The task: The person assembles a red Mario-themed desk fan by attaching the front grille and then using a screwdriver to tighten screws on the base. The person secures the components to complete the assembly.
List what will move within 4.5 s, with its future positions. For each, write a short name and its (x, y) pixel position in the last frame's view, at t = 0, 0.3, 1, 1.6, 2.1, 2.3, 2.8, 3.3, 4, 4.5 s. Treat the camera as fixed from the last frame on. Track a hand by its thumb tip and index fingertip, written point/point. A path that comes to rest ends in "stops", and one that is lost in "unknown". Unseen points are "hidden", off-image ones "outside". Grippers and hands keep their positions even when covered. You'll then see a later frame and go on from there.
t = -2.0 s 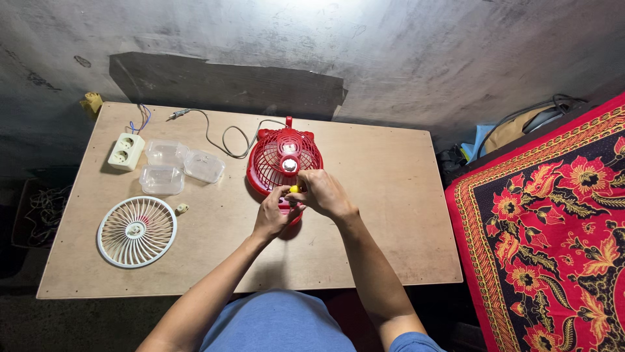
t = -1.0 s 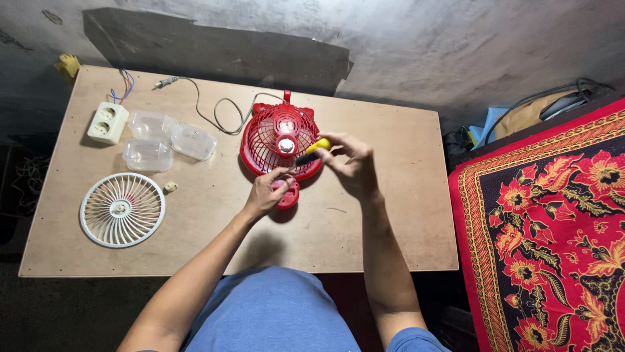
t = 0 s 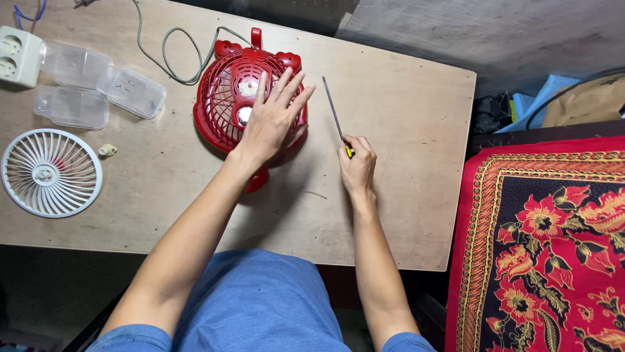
yellow and black screwdriver: (343, 140) (331, 145) (336, 147) stops
small metal screw: hidden hidden hidden hidden hidden hidden (192, 110) (269, 163) (274, 167) (279, 164)
left hand: (302, 128)/(310, 86) (281, 131)/(280, 95) (194, 132)/(180, 100) (124, 132)/(101, 103) (111, 125)/(89, 98) (106, 122)/(83, 94) (161, 127)/(150, 96) (251, 182)/(244, 151) (267, 194)/(258, 162) (266, 192)/(258, 159)
right hand: (342, 143)/(344, 135) (329, 142)/(332, 136) (284, 128)/(291, 114) (128, 92)/(125, 81) (139, 92)/(138, 88) (132, 86)/(130, 83) (198, 114)/(198, 104) (274, 165)/(275, 159) (277, 169)/(277, 163) (282, 167)/(282, 157)

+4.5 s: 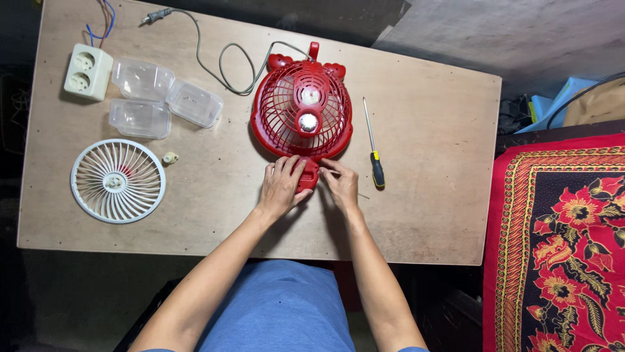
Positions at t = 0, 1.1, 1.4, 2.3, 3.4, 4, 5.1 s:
yellow and black screwdriver: (374, 151) (374, 151) (374, 151) (372, 144) (357, 120) (361, 138) (326, 156)
left hand: (308, 193)/(302, 160) (299, 188)/(296, 155) (300, 189)/(297, 155) (315, 178)/(314, 148) (319, 130)/(320, 120) (307, 161)/(299, 130) (293, 186)/(295, 152)
right hand: (323, 169)/(323, 159) (316, 164)/(315, 159) (311, 165)/(311, 159) (366, 150)/(377, 138) (404, 127)/(442, 110) (383, 133)/(396, 118) (311, 165)/(324, 151)

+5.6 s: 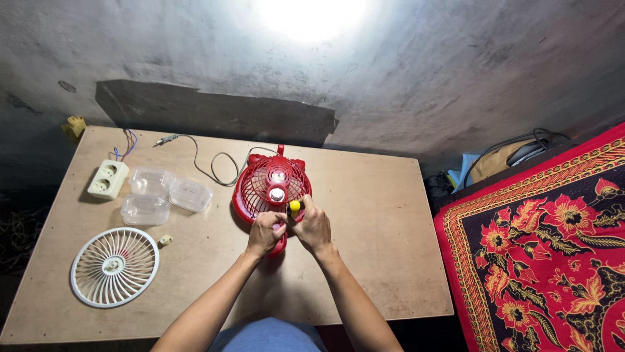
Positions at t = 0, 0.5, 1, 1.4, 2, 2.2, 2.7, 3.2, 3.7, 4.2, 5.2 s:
left hand: (287, 224)/(286, 218) (290, 227)/(298, 217) (299, 218)/(292, 206) (297, 219)/(297, 207) (298, 215)/(288, 205) (298, 217)/(295, 207) (306, 222)/(292, 197) (296, 214)/(296, 203) (304, 220)/(291, 197) (300, 217)/(296, 202) (297, 217)/(296, 202)
right hand: (279, 214)/(298, 202) (292, 215)/(294, 205) (285, 206)/(305, 203) (298, 217)/(288, 200) (290, 208)/(304, 201) (294, 213)/(292, 190) (293, 205)/(308, 201) (296, 210)/(291, 191) (291, 206)/(306, 200) (295, 213)/(288, 195) (297, 211)/(290, 196)

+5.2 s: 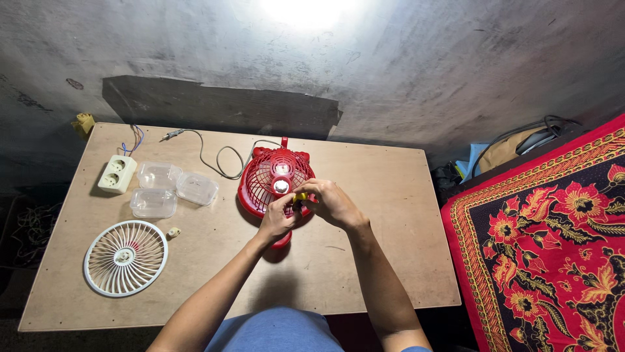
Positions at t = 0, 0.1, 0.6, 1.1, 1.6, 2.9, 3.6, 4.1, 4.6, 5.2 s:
right hand: (301, 204)/(294, 189) (300, 203)/(299, 190) (295, 202)/(308, 191) (301, 202)/(301, 192) (294, 203)/(304, 189) (301, 205)/(299, 192) (300, 204)/(296, 184) (298, 201)/(313, 195) (299, 209)/(289, 182) (299, 201)/(310, 191)

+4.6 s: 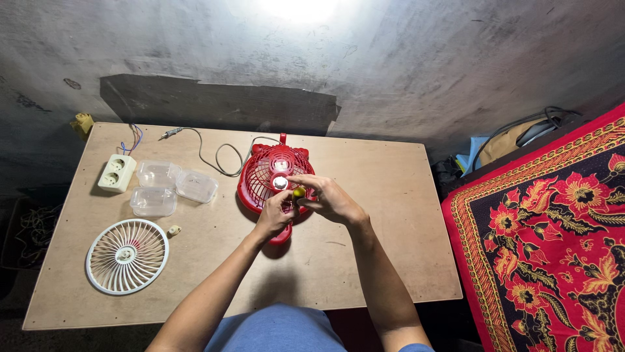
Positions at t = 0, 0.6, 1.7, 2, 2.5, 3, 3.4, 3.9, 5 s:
left hand: (300, 208)/(299, 198) (300, 209)/(293, 191) (298, 207)/(293, 195) (298, 207)/(297, 194) (297, 207)/(294, 194) (300, 211)/(297, 186) (302, 207)/(296, 197) (302, 210)/(298, 186) (310, 212)/(294, 190)
right hand: (298, 205)/(287, 178) (297, 196)/(308, 186) (297, 195)/(311, 187) (299, 200)/(292, 181) (296, 191)/(308, 185) (303, 197)/(299, 186) (297, 194)/(309, 186) (300, 198)/(300, 189) (294, 199)/(306, 189)

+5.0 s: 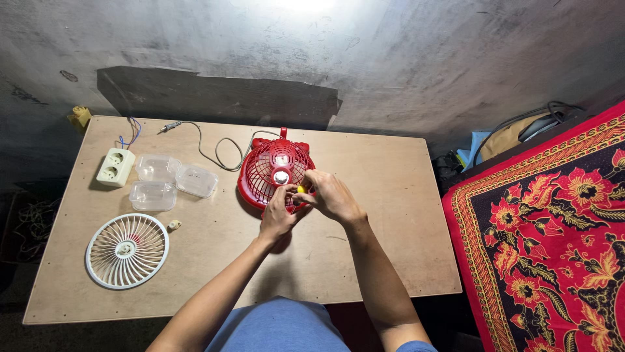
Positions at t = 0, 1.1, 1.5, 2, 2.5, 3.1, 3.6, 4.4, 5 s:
left hand: (311, 208)/(295, 187) (300, 202)/(295, 193) (300, 205)/(299, 183) (298, 202)/(293, 194) (306, 206)/(296, 183) (304, 200)/(297, 192) (310, 207)/(292, 188) stops
right hand: (295, 196)/(307, 186) (294, 195)/(305, 178) (297, 195)/(296, 182) (293, 193)/(304, 180) (297, 193)/(304, 183) (296, 201)/(292, 176) (290, 196)/(305, 186) (296, 195)/(303, 186) (299, 201)/(296, 177)

